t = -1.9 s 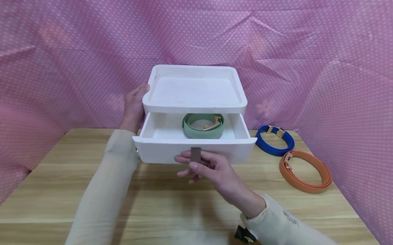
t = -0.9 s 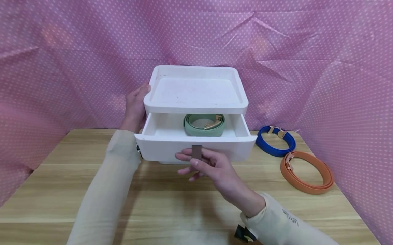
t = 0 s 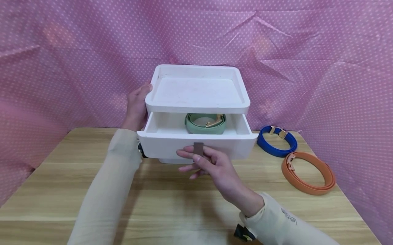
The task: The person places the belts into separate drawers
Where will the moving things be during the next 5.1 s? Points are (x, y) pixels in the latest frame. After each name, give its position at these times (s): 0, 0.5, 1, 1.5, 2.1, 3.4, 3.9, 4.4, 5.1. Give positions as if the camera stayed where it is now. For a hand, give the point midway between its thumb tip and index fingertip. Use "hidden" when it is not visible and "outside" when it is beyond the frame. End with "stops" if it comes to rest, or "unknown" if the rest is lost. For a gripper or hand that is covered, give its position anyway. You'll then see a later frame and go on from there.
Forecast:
white top drawer with brown tab: (198, 142) (199, 142) (198, 141) (198, 140) (197, 139) (197, 136) (197, 134) stops

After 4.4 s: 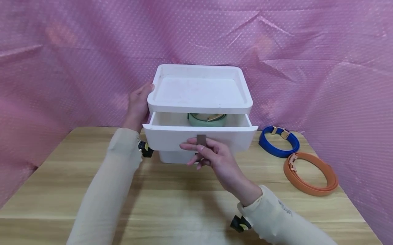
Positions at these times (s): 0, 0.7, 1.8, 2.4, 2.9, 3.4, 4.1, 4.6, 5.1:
white top drawer with brown tab: (201, 135) (201, 134) (200, 132) (198, 129) (198, 128) stops
right hand: (190, 142) (190, 142) (190, 138) (188, 135) (189, 133) stops

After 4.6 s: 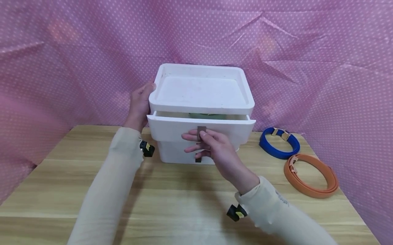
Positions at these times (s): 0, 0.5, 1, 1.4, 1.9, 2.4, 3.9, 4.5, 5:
right hand: (191, 132) (190, 131) (191, 130) (190, 129) (191, 128) (191, 128) (191, 126) (191, 124) (190, 122)

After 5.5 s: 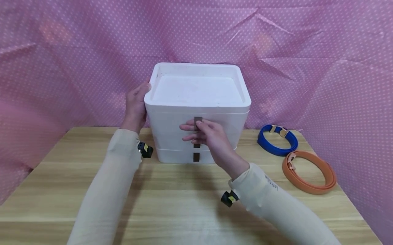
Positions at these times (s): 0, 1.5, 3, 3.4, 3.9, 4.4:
right hand: (188, 123) (195, 152) (190, 147) (191, 149) stops

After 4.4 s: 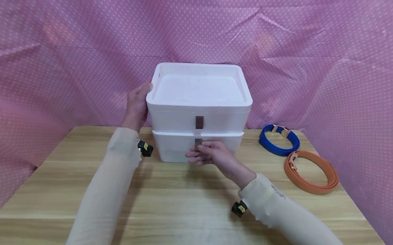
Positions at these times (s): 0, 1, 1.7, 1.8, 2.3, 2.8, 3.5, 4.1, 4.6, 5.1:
right hand: (191, 149) (191, 152) (192, 153) (193, 153) (193, 154) (193, 155) (193, 156) (193, 158) (194, 160) (193, 162)

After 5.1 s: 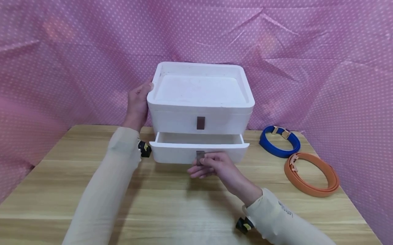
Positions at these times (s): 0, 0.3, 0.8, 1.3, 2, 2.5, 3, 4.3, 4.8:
white middle drawer with brown tab: (200, 152) (200, 152) (200, 155) (200, 156) (199, 156) (199, 157) (200, 158) (199, 164) (199, 163)
right hand: (194, 163) (194, 164) (194, 166) (193, 168) (193, 167) (192, 169) (192, 170) (192, 176) (192, 176)

